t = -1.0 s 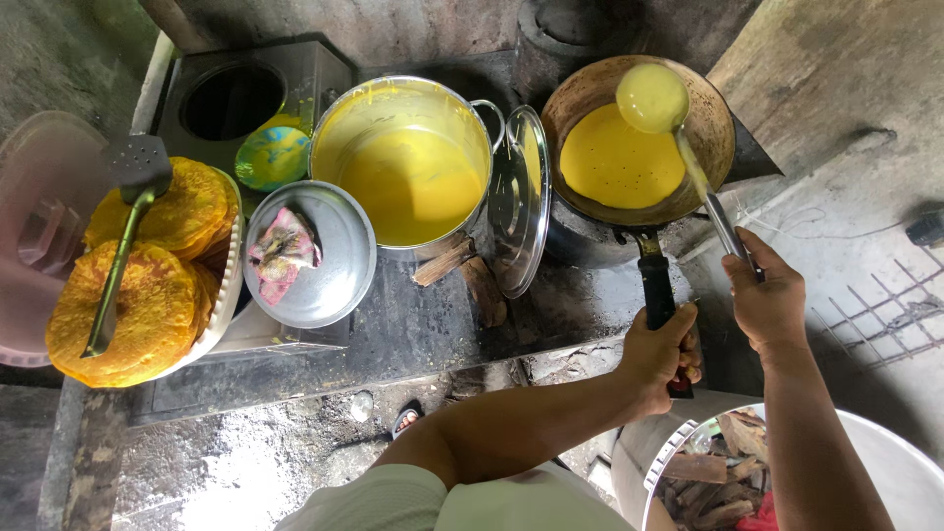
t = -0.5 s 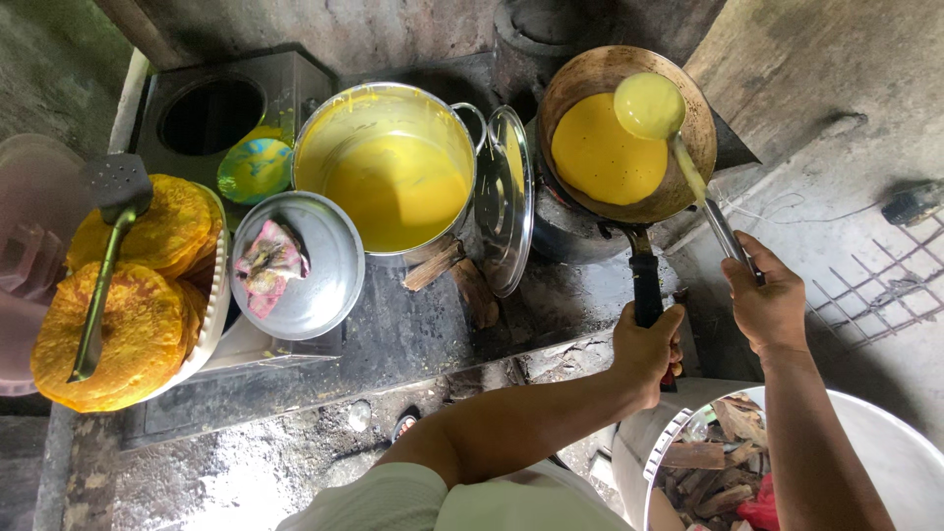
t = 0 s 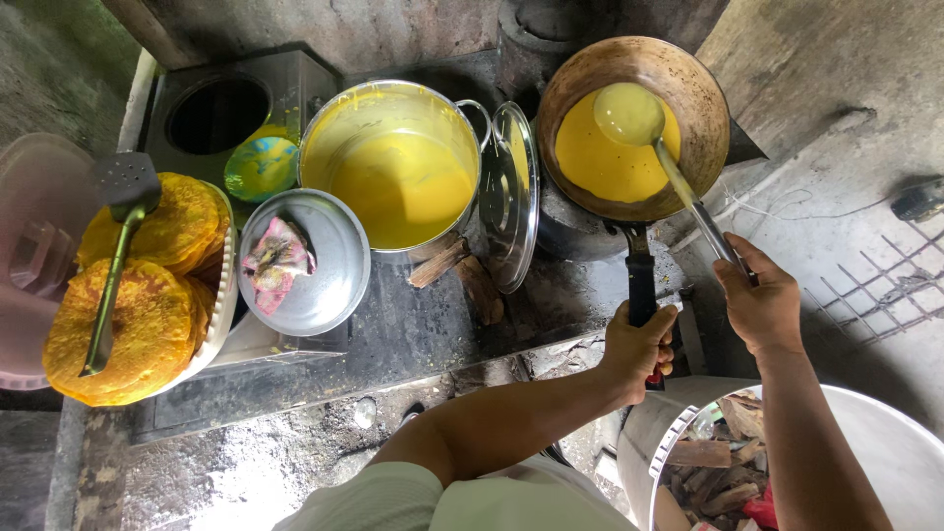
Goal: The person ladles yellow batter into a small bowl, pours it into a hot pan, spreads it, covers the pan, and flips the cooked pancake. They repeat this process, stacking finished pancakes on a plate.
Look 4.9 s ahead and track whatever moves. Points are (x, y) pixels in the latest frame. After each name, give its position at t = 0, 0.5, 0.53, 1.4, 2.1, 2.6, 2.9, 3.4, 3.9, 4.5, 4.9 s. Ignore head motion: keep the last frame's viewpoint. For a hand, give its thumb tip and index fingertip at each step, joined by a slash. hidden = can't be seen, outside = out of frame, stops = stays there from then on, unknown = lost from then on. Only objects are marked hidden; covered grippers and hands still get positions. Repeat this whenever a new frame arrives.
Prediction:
worn frying pan with black handle: (631, 136) (618, 143) (618, 144) (644, 120) (628, 135) (623, 143) (621, 142) (600, 137) stops
batter-coated metal ladle: (668, 165) (670, 156) (671, 157) (704, 150) (681, 161) (685, 173) (692, 169) (740, 143) (457, 218) (371, 219) (377, 226)
left hand: (678, 310)/(657, 317) (690, 275)/(677, 290) (691, 273)/(680, 288) (699, 270)/(680, 277) (696, 268)/(680, 279) (708, 273)/(691, 283) (710, 270)/(701, 287) (568, 229)/(571, 211) (281, 238)/(275, 219) (274, 269)/(264, 252) (275, 250)/(262, 239)
right hand: (716, 264)/(724, 240) (717, 255)/(727, 231) (718, 255)/(728, 231) (731, 254)/(750, 229) (717, 263)/(733, 238) (721, 270)/(736, 243) (722, 271)/(735, 247) (744, 264)/(749, 237) (514, 257)/(499, 239) (413, 272)/(394, 245) (413, 279)/(420, 241)

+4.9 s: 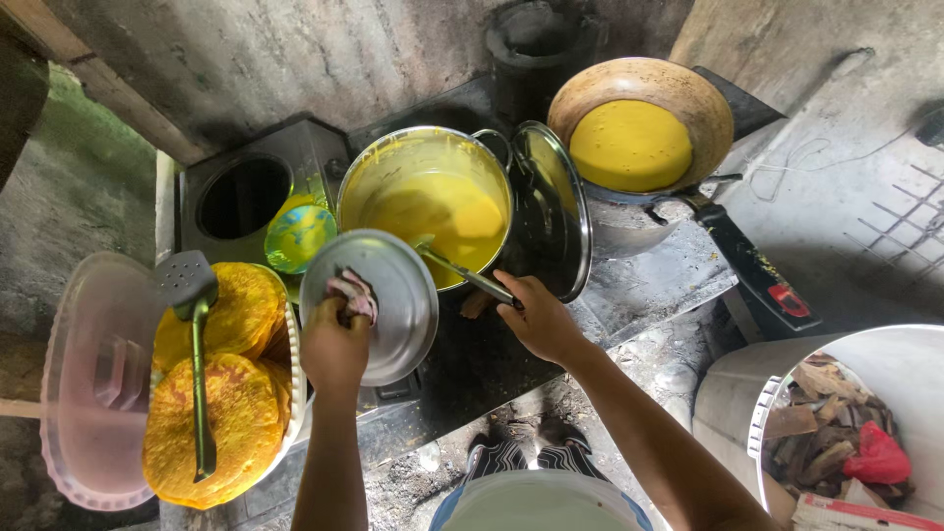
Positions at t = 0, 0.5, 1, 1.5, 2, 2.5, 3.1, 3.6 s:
worn frying pan with black handle: (642, 133) (642, 133) (666, 134) (689, 152) (685, 130) (685, 129) (656, 133) (639, 136)
aluminium lid with pink cloth grip: (370, 307) (388, 226) (556, 106) (725, 64) (663, 136) (669, 136) (643, 136) (643, 136)
left hand: (360, 310)/(345, 302) (365, 245)/(347, 235) (527, 100)/(512, 83) (712, 45)/(695, 31) (662, 111)/(648, 112) (678, 110)/(666, 75) (514, 206)/(481, 179) (361, 266)/(327, 262)
right hand: (500, 309)/(497, 270) (694, 277)/(711, 247) (772, 292)/(789, 245) (811, 292)/(832, 246) (809, 289)/(830, 243) (803, 290)/(827, 243) (785, 282)/(808, 246) (729, 264)/(745, 233)

